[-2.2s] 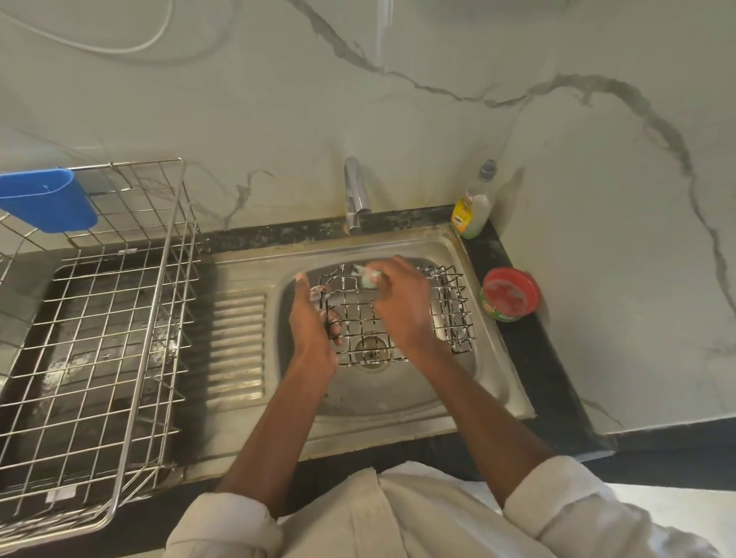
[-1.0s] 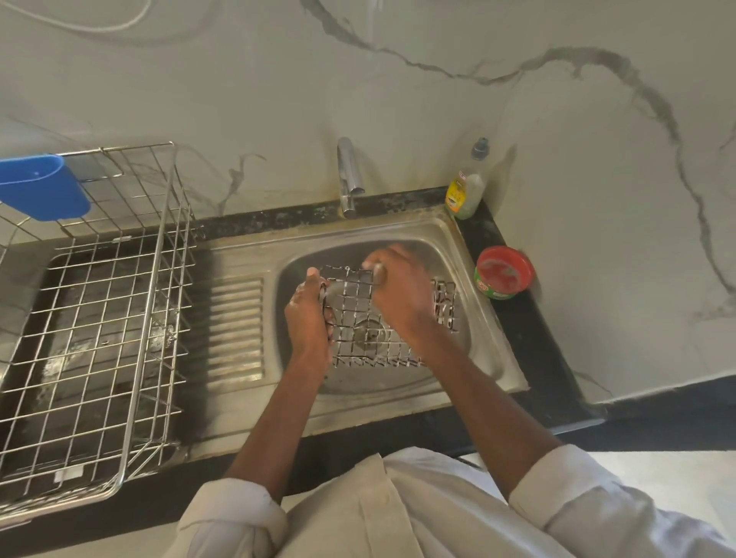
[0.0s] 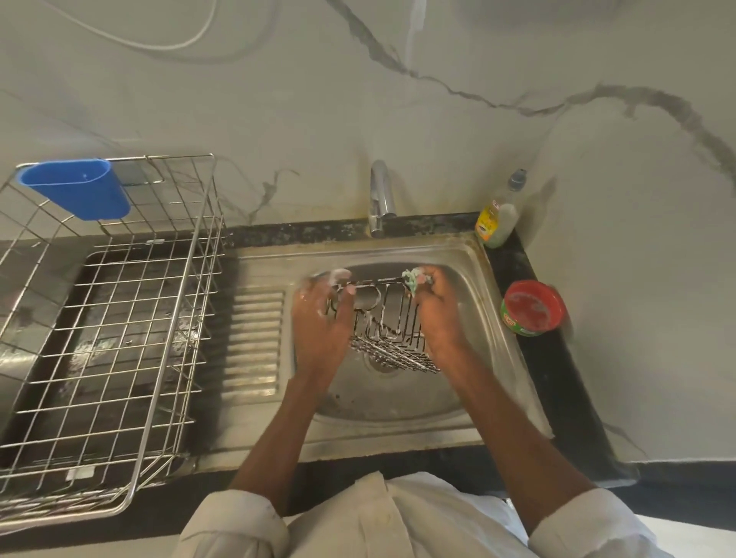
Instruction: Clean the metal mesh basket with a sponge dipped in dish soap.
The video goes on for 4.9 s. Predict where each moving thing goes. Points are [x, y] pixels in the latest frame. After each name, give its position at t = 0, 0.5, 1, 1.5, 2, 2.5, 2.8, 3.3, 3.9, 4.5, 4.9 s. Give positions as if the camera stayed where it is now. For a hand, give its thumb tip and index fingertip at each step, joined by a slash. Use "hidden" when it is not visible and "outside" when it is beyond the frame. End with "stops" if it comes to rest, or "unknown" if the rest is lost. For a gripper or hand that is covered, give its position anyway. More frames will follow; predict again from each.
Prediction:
small metal mesh basket: [389, 326] [382, 335] [387, 322] [388, 320] [391, 306] [398, 301] [395, 293] [405, 301] [406, 299] [412, 309] [413, 308]
small green sponge: [414, 278] [388, 326] [367, 349] [322, 352] [328, 345] [332, 350] [330, 348] [319, 325] [340, 334] [327, 313] [325, 307]
left hand: [350, 283]/[340, 274] [355, 294]/[354, 318] [328, 335]/[341, 331] [314, 341]/[328, 331] [316, 333]/[330, 318] [323, 327]/[332, 312] [327, 329]/[330, 314] [313, 315]/[343, 317] [314, 310]/[337, 310] [328, 314]/[345, 315] [331, 318]/[348, 322]
right hand: [419, 278]/[412, 274] [386, 328]/[380, 327] [366, 349]/[361, 336] [323, 356]/[318, 352] [333, 355]/[337, 342] [342, 360]/[342, 358] [342, 351]/[340, 352] [323, 336]/[317, 333] [348, 338]/[349, 340] [337, 318]/[334, 314] [327, 310]/[327, 302]

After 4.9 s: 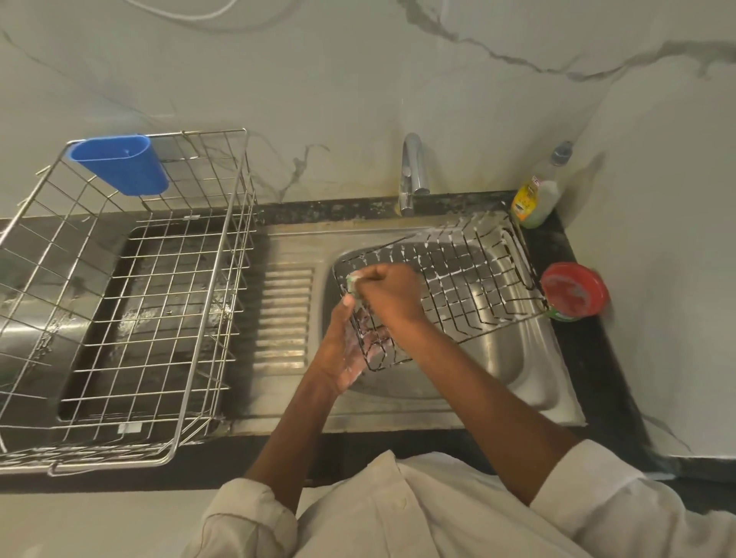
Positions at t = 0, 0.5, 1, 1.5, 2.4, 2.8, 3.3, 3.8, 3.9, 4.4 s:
small metal mesh basket: [444, 288] [450, 300] [442, 292] [440, 281] [439, 276] [455, 283] [453, 283] [448, 271] [456, 277] [445, 272]
small green sponge: [354, 283] [365, 282] [362, 268] [390, 264] [391, 270] [391, 260] [392, 249] [392, 246] [399, 258] [422, 238]
left hand: [360, 295]/[377, 300] [382, 310]/[384, 299] [385, 300]/[372, 289] [380, 295]/[377, 286] [374, 291]/[378, 287] [398, 295]/[393, 281] [401, 296]/[394, 272] [399, 287]/[388, 269] [405, 291]/[393, 273] [386, 289]/[390, 276]
right hand: [356, 287]/[356, 279] [370, 283]/[371, 281] [370, 275]/[368, 276] [389, 272]/[385, 269] [390, 283]/[383, 272] [387, 271]/[387, 262] [385, 260]/[383, 262] [387, 255]/[387, 256] [392, 257]/[392, 260] [426, 243]/[426, 248]

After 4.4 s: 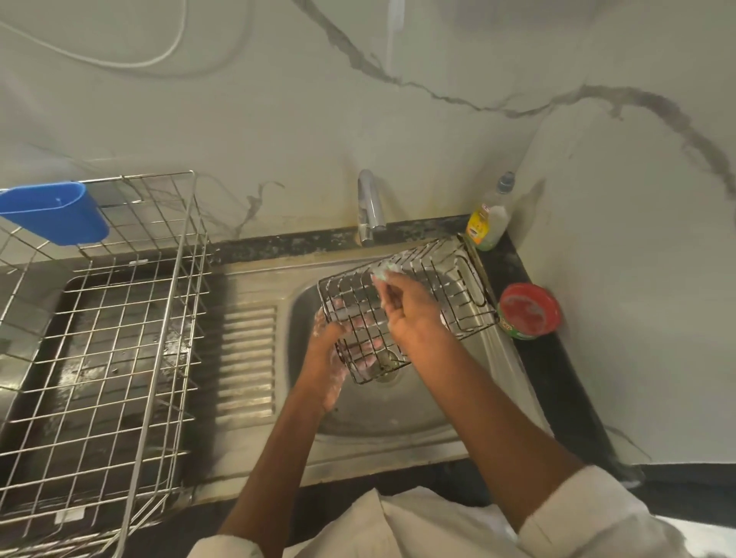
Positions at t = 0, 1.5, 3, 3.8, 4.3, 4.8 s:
small metal mesh basket: [408, 306] [391, 320] [387, 320] [392, 315] [383, 320] [381, 325]
small green sponge: [383, 273] [429, 269] [426, 294] [417, 326] [427, 351] [404, 346]
left hand: [351, 328]/[355, 313] [347, 327]/[335, 314] [362, 316]/[308, 284] [359, 323]/[321, 276] [332, 336]/[305, 293] [328, 340]/[303, 298]
right hand: [388, 277]/[388, 282] [432, 262]/[427, 270] [431, 301]/[433, 291] [440, 329]/[419, 324] [436, 346]/[424, 348] [414, 342]/[402, 340]

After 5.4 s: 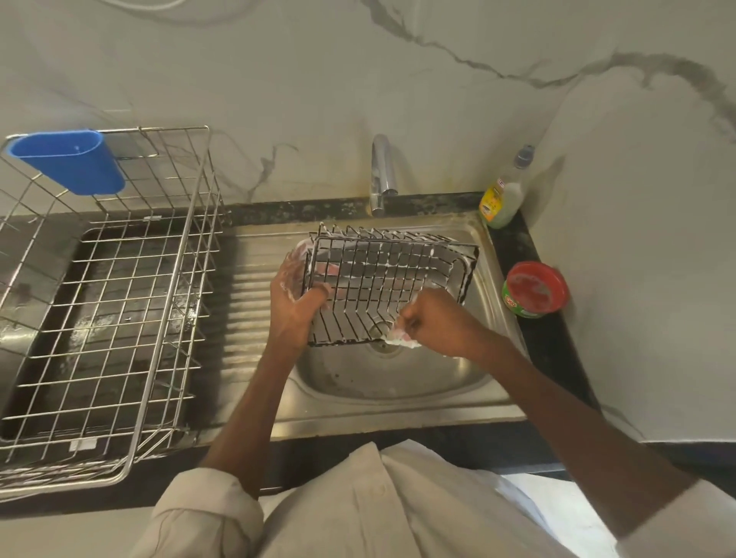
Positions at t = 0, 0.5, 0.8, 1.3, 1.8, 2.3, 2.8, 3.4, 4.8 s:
small metal mesh basket: [389, 284] [391, 283] [392, 281] [404, 273] [393, 270] [409, 265] [415, 280] [425, 283] [407, 279]
small green sponge: [400, 335] [374, 315] [367, 328] [348, 300] [331, 334] [337, 291] [356, 291] [368, 258] [413, 253]
left hand: [330, 288]/[308, 246] [344, 278]/[313, 251] [340, 275]/[317, 250] [345, 265]/[323, 254] [328, 259]/[329, 268] [333, 260]/[339, 273] [348, 271]/[343, 260] [356, 266]/[348, 252] [353, 269]/[336, 251]
right hand: [409, 323]/[395, 320] [386, 310]/[375, 303] [373, 316]/[361, 310] [349, 311]/[339, 307] [337, 324]/[325, 324] [340, 288]/[338, 286] [356, 289]/[354, 294] [381, 268]/[376, 262] [422, 271]/[417, 262]

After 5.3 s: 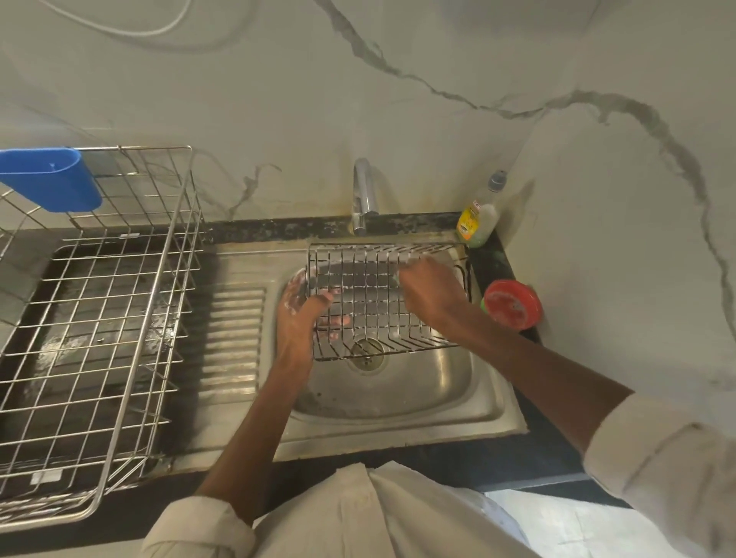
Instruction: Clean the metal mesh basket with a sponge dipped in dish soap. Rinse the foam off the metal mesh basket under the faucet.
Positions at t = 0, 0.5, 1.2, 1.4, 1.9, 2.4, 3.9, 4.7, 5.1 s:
small metal mesh basket: [388, 299] [387, 298] [400, 301] [395, 298] [396, 305] [383, 295] [413, 297] [415, 295] [406, 293]
small green sponge: [400, 276] [415, 270] [330, 274] [321, 277] [412, 280] [401, 284] [395, 330] [500, 297] [502, 299]
left hand: [336, 288]/[316, 270] [328, 289]/[306, 269] [336, 285]/[334, 272] [331, 285]/[333, 277] [340, 287]/[320, 275] [327, 287]/[311, 275] [372, 289]/[339, 281] [385, 280]/[348, 273] [400, 276]/[352, 254]
right hand: [416, 288]/[409, 282] [429, 290]/[422, 287] [346, 279]/[338, 275] [330, 287]/[326, 289] [404, 284]/[405, 285] [402, 292]/[409, 286] [394, 332]/[400, 332] [507, 303]/[524, 295] [467, 246]/[452, 266]

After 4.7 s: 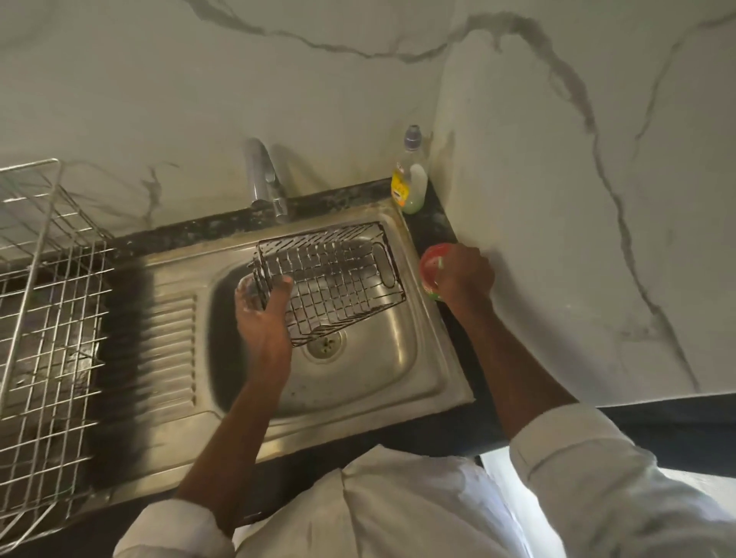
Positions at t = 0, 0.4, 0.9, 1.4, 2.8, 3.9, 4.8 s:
small metal mesh basket: [330, 282] [314, 283] [294, 277] [300, 278] [270, 267] [319, 285] [254, 306]
chrome faucet handle: [279, 209] [279, 209] [279, 209] [273, 216] [261, 214] stops
left hand: [285, 273]/[255, 271] [296, 267]/[255, 249] [271, 218]/[279, 237] [261, 215]/[276, 232] [262, 284]/[242, 246] [279, 246]/[296, 226] [223, 262]/[239, 265]
right hand: [440, 271]/[457, 258] [369, 220]/[361, 244] [327, 254]/[317, 254] [333, 259]/[327, 259] [301, 255]/[289, 254] [330, 251]/[347, 225] [276, 236]/[273, 237]

